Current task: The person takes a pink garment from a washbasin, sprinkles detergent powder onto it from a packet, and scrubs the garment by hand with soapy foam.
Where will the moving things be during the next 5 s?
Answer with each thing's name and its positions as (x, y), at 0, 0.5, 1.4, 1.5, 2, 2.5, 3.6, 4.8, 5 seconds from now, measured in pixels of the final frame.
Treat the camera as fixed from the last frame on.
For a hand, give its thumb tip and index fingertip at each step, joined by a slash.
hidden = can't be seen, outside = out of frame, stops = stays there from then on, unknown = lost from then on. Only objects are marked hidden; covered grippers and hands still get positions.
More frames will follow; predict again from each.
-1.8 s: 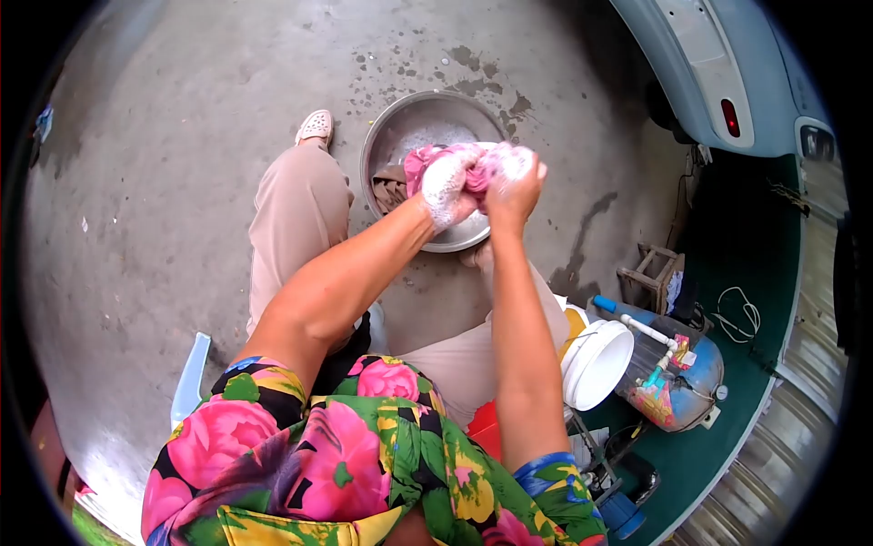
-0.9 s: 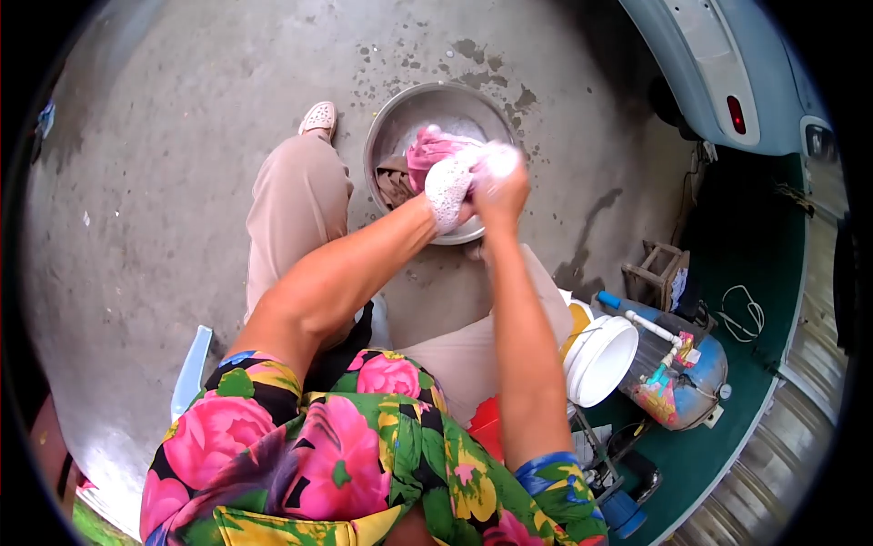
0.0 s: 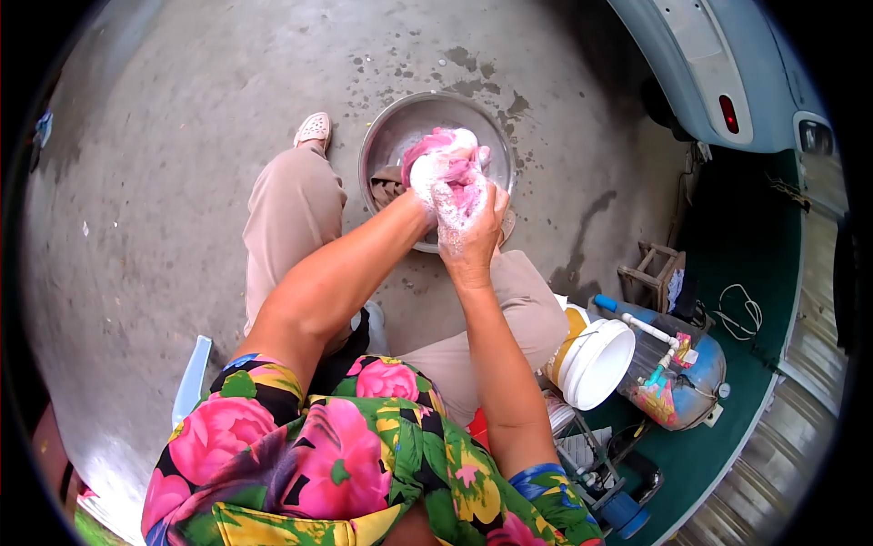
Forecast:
pink garment: (450, 164) (448, 161) (457, 166) (448, 165) (456, 169) (437, 160) (486, 177) (433, 156) (448, 162)
left hand: (468, 149)/(481, 152) (481, 173)/(493, 169) (486, 159)/(494, 165) (474, 161)/(484, 166) (470, 162)/(483, 164) (477, 164)/(483, 167) (452, 162)/(461, 163) (476, 160)/(487, 161) (483, 164)/(501, 171)
right hand: (461, 182)/(476, 165) (488, 169)/(503, 169) (492, 164)/(507, 160) (452, 181)/(477, 169) (504, 156)/(515, 156) (453, 187)/(476, 175) (583, 174)/(569, 165) (464, 175)/(482, 174) (507, 162)/(519, 164)

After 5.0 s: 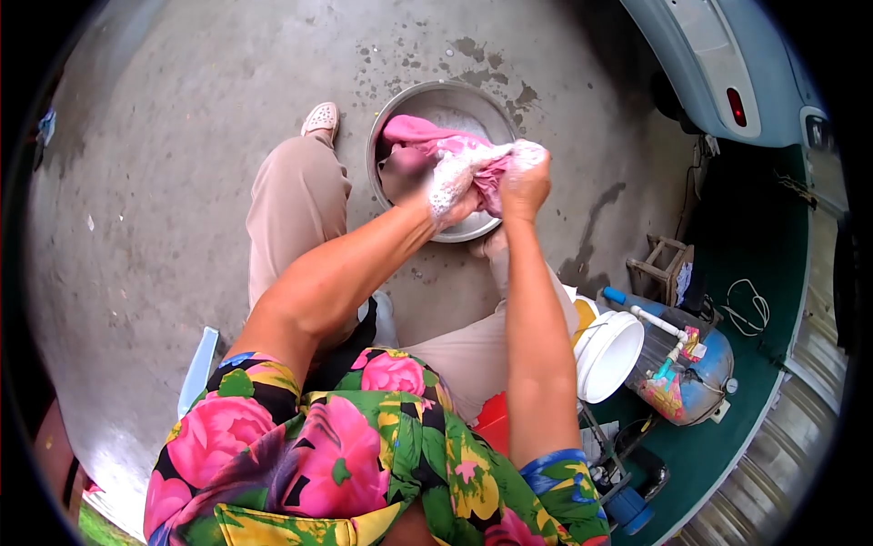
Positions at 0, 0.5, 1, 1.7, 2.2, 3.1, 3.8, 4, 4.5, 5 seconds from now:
pink garment: (458, 149) (448, 148) (445, 146) (445, 150) (472, 150) (518, 171) (540, 124) (534, 119) (530, 119) (522, 103)
left hand: (493, 150)/(512, 157) (464, 125)/(484, 137) (472, 148)/(481, 149) (476, 136)/(504, 157) (491, 152)/(502, 143) (496, 168)/(494, 193) (552, 108)/(553, 116) (538, 103)/(536, 110) (525, 79)/(528, 98) (518, 89)/(531, 107)
right hand: (517, 149)/(530, 151) (447, 200)/(460, 186) (464, 159)/(477, 154) (475, 179)/(485, 165) (515, 145)/(511, 136) (581, 141)/(580, 133) (566, 136)/(540, 118) (561, 137)/(546, 124) (558, 127)/(546, 118) (518, 128)/(527, 126)

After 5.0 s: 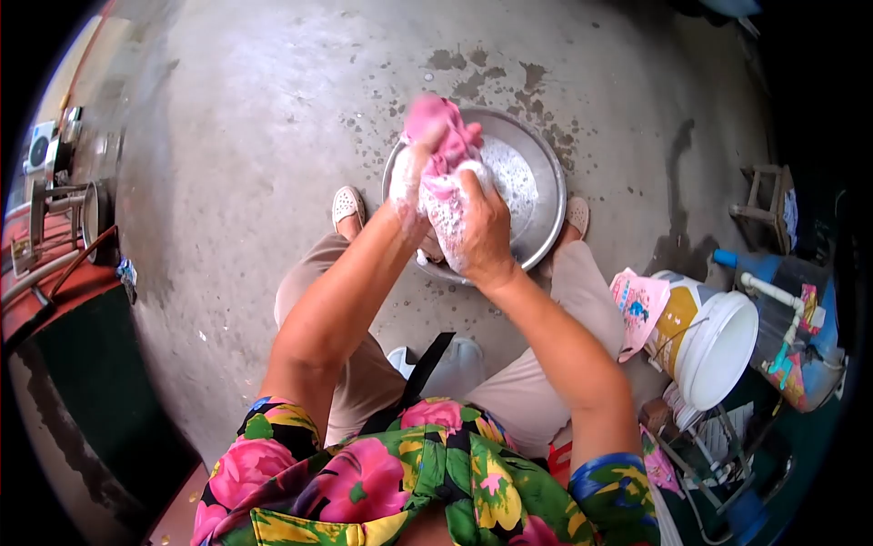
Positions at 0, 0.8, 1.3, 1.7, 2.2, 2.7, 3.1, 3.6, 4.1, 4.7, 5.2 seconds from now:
pink garment: (445, 145) (477, 196) (483, 195) (492, 180) (445, 169) (470, 164) (457, 174) (460, 192) (422, 206) (426, 203) (412, 198)
left hand: (439, 126)/(474, 131) (447, 168)/(461, 170) (462, 179)/(480, 177) (485, 174)/(504, 165) (446, 142)/(470, 137) (381, 130)/(406, 124) (420, 144)/(452, 133) (442, 155)/(439, 149) (494, 159)/(506, 169) (491, 170)/(513, 164) (475, 156)/(498, 153)
right hand: (444, 188)/(455, 178) (449, 183)/(452, 166) (496, 147)/(504, 132) (503, 144)/(521, 131) (442, 192)/(461, 165) (590, 139)/(576, 137) (511, 148)/(488, 138) (512, 150)/(506, 149) (492, 141)/(505, 145) (509, 141)/(514, 141) (468, 150)/(479, 148)

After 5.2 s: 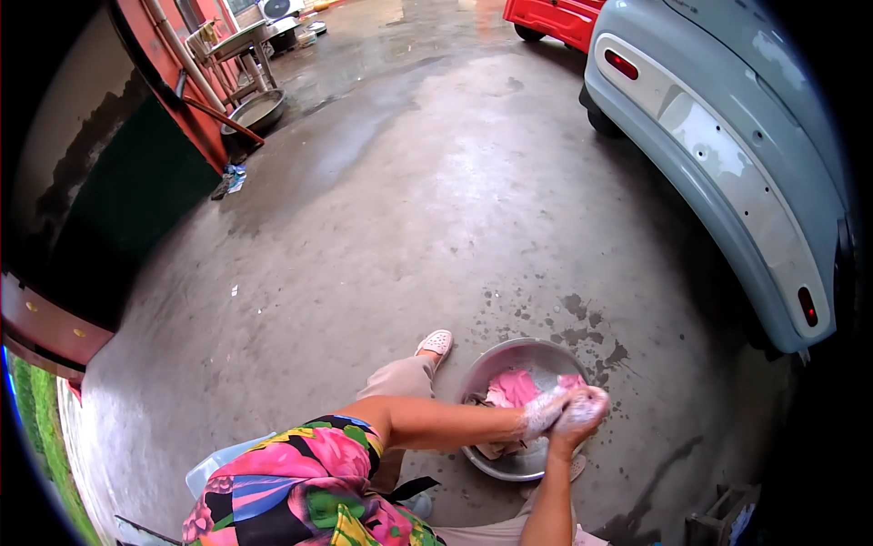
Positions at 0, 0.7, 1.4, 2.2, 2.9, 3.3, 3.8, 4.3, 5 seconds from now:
pink garment: (529, 390) (540, 402) (579, 393) (570, 392) (567, 384) (565, 383) (570, 399) (573, 390) (575, 393)
left hand: (579, 394)/(587, 400) (577, 446)/(566, 442) (579, 358)/(585, 352) (570, 393)/(582, 391) (574, 368)/(584, 380) (564, 382)/(575, 387) (574, 404)/(582, 402) (579, 383)/(589, 389) (563, 347)/(567, 351)
right hand: (581, 390)/(586, 392) (615, 394)/(603, 406) (621, 405)/(608, 395) (548, 403)/(562, 395) (549, 394)/(564, 395) (550, 396)/(557, 399) (594, 393)/(598, 393) (547, 403)/(558, 403) (647, 418)/(637, 414)

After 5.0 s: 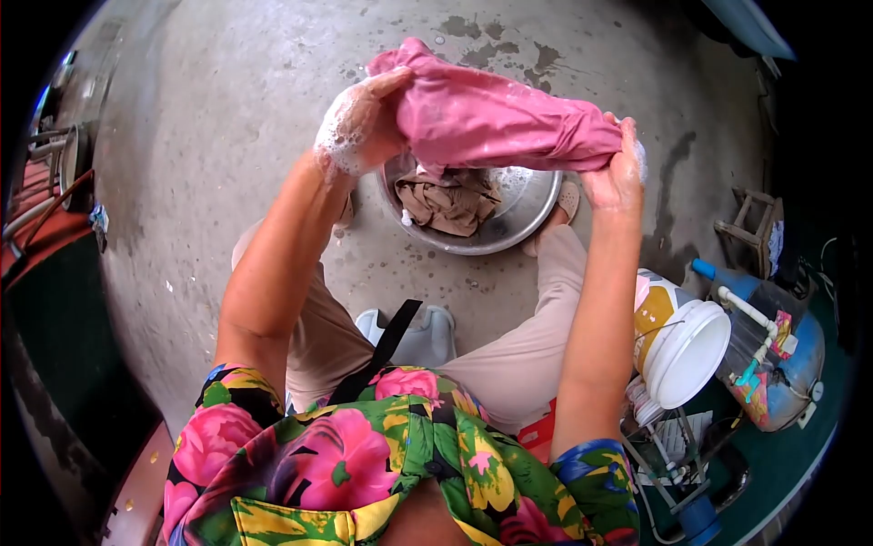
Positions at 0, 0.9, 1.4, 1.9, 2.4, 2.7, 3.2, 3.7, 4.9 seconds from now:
pink garment: (491, 120) (496, 129) (449, 136) (458, 146) (507, 131) (483, 149) (509, 135) (514, 137) (426, 186)
left hand: (414, 66)/(434, 69) (457, 81)/(476, 92) (449, 82)/(477, 83) (421, 63)/(466, 72) (469, 113)/(479, 108) (476, 94)/(491, 102) (466, 98)/(475, 96) (476, 102)/(490, 98) (427, 147)/(469, 143)
right hand: (627, 120)/(608, 117) (532, 108)/(529, 96) (426, 153)/(447, 147) (483, 148)/(480, 136) (587, 108)/(573, 100) (514, 136)/(512, 117) (566, 120)/(559, 103) (564, 115)/(554, 100) (453, 231)/(460, 211)

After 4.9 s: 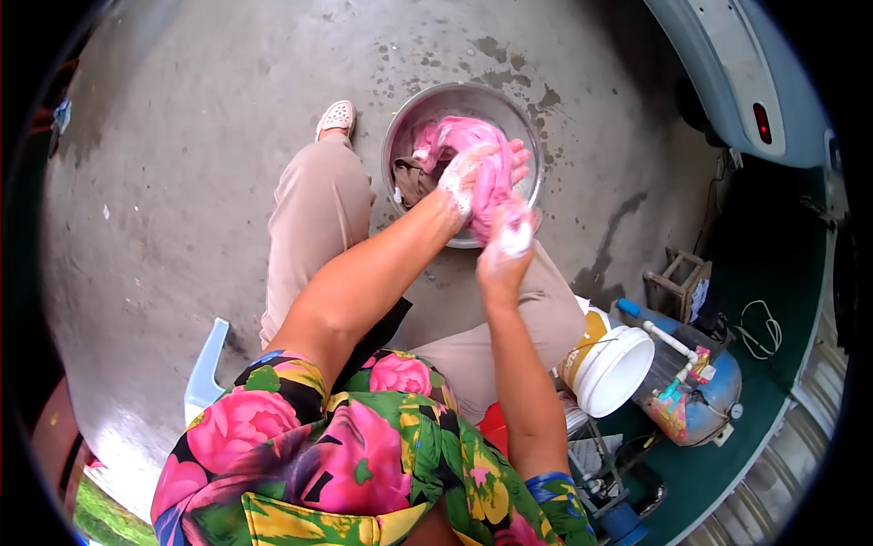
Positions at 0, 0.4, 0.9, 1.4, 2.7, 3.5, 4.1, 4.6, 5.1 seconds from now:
pink garment: (480, 164) (466, 156) (456, 152) (466, 159) (464, 176) (461, 159) (477, 160) (513, 159) (495, 162)
left hand: (489, 134)/(516, 144) (501, 148)/(515, 149) (500, 156)/(517, 160) (506, 158)/(519, 153) (480, 139)/(505, 156) (506, 152)/(520, 152) (512, 158)/(523, 156) (482, 119)/(501, 121) (479, 119)/(509, 129)
right hand: (504, 205)/(512, 192) (509, 159)/(520, 154) (470, 188)/(485, 186) (514, 153)/(532, 142) (461, 230)/(479, 215) (472, 195)/(496, 173) (527, 157)/(542, 150) (594, 180)/(588, 178) (517, 211)/(503, 182)

